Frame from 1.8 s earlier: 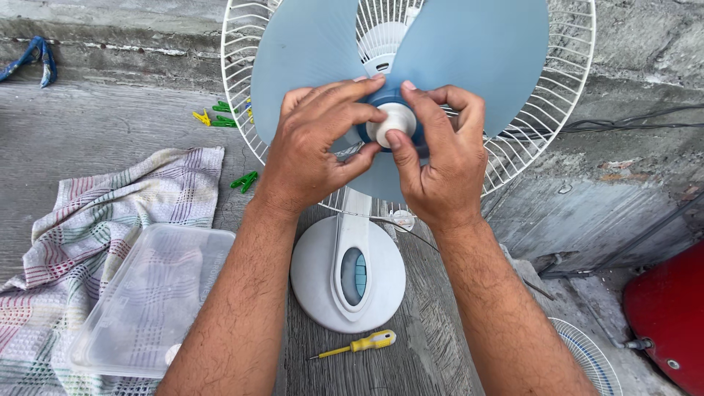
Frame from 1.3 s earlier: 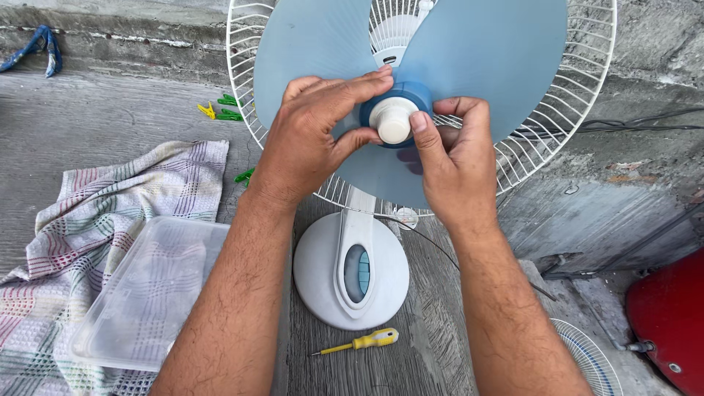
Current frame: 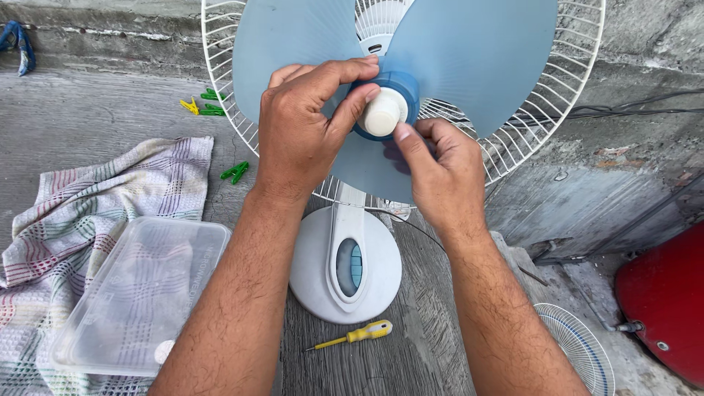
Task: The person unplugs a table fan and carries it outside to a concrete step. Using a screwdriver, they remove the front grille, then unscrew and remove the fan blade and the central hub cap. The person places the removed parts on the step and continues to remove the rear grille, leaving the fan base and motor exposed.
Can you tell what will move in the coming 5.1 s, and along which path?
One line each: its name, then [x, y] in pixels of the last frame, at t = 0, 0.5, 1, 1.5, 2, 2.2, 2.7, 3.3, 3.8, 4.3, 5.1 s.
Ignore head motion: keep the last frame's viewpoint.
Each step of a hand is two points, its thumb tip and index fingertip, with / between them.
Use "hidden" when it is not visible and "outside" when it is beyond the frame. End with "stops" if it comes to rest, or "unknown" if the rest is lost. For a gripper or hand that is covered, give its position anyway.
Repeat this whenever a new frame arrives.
left hand: [375, 91]/[374, 72] [373, 89]/[372, 69] [371, 92]/[370, 71] [370, 93]/[372, 70] [367, 100]/[372, 70] [367, 103]/[371, 72] [369, 101]/[371, 73] [372, 96]/[372, 73] [367, 99]/[372, 76] [375, 88]/[368, 75] [359, 105]/[364, 76]
right hand: [405, 123]/[397, 136] [395, 131]/[395, 136] [395, 134]/[397, 138] [387, 136]/[394, 139] [395, 135]/[394, 139] [397, 131]/[394, 136] [392, 136]/[392, 138] [402, 129]/[395, 136] [407, 123]/[392, 133] [395, 133]/[398, 139] [402, 126]/[397, 136]

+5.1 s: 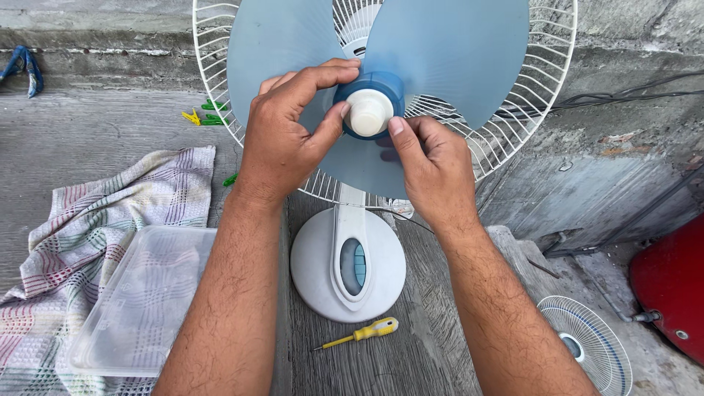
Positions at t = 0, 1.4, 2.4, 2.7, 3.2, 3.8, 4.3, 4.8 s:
left hand: [349, 106]/[351, 78] [359, 85]/[354, 71] [357, 123]/[353, 75] [362, 103]/[354, 73] [377, 92]/[356, 74] [365, 89]/[356, 71] [374, 92]/[360, 75] [357, 97]/[354, 67]
right hand: [392, 124]/[389, 134] [369, 142]/[393, 135] [392, 124]/[393, 134] [376, 137]/[391, 135] [375, 143]/[394, 138] [373, 143]/[390, 136] [372, 142]/[389, 135] [377, 134]/[388, 136]

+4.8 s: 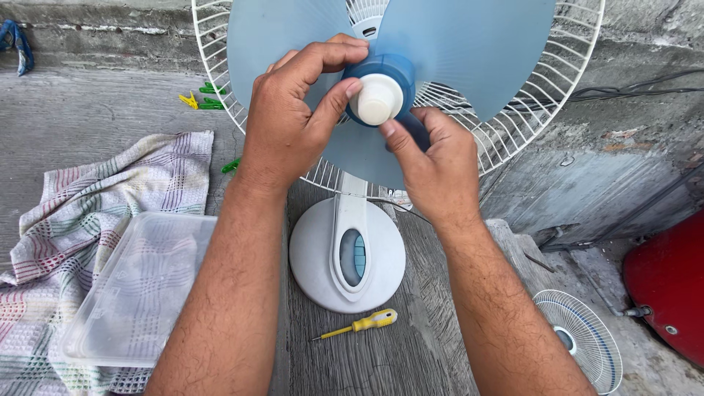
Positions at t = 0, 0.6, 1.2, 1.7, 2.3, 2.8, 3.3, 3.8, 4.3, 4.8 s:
left hand: [365, 85]/[362, 52] [378, 77]/[365, 56] [382, 79]/[364, 56] [357, 90]/[360, 59] [364, 80]/[360, 56] [361, 89]/[361, 58] [360, 91]/[362, 56] [361, 88]/[361, 55] [361, 92]/[364, 57] [369, 84]/[367, 56]

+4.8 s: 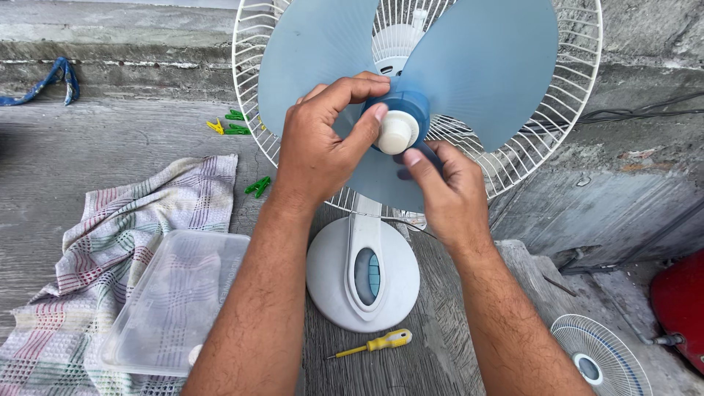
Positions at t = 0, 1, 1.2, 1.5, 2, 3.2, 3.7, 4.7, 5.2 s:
white blade hub cap: [395, 133] [422, 129] [426, 126] [421, 133] [406, 127] outside outside [554, 338] [528, 317]
blue three-blade fan propeller: [397, 114] [421, 110] [425, 106] [425, 111] [413, 107] hidden hidden hidden hidden
black power cord: [425, 232] [425, 232] [425, 232] [425, 232] [425, 232] [425, 232] [425, 232] [520, 214] [487, 200]
left hand: [386, 114]/[385, 89] [415, 109]/[405, 96] [418, 112]/[405, 99] [415, 114]/[402, 101] [402, 113]/[391, 95] outside outside [511, 217]/[507, 216] [489, 216]/[467, 215]
right hand: [408, 152]/[404, 152] [421, 149]/[427, 140] [433, 143]/[440, 129] [440, 152]/[443, 127] [434, 132]/[445, 106] outside outside [554, 338]/[546, 331] [528, 313]/[525, 312]

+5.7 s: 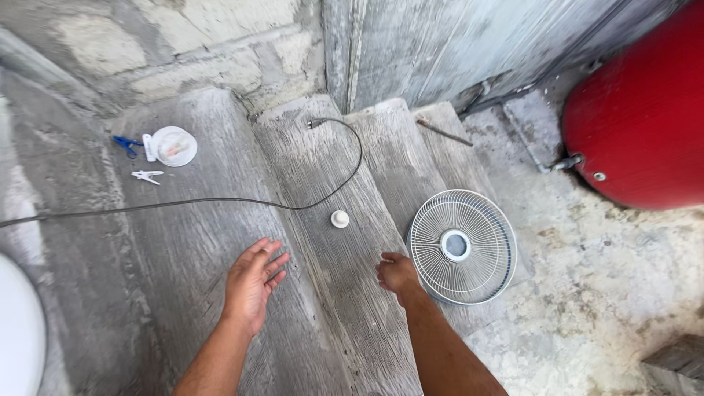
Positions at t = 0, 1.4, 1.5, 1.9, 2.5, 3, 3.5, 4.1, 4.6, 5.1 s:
blue three-blade fan propeller: hidden hidden hidden hidden hidden outside [381, 365] [407, 288] [379, 285] [374, 286]

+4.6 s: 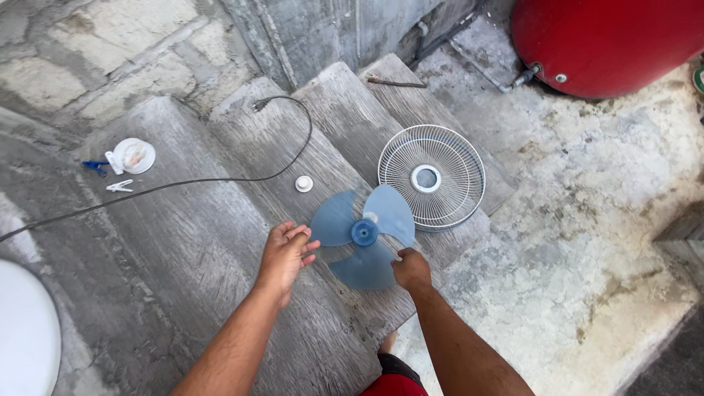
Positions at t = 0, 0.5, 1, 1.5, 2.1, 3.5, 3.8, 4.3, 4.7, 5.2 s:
left hand: [305, 230]/[291, 221] outside unknown
right hand: [393, 263]/[400, 254] [252, 233]/[247, 226] outside unknown

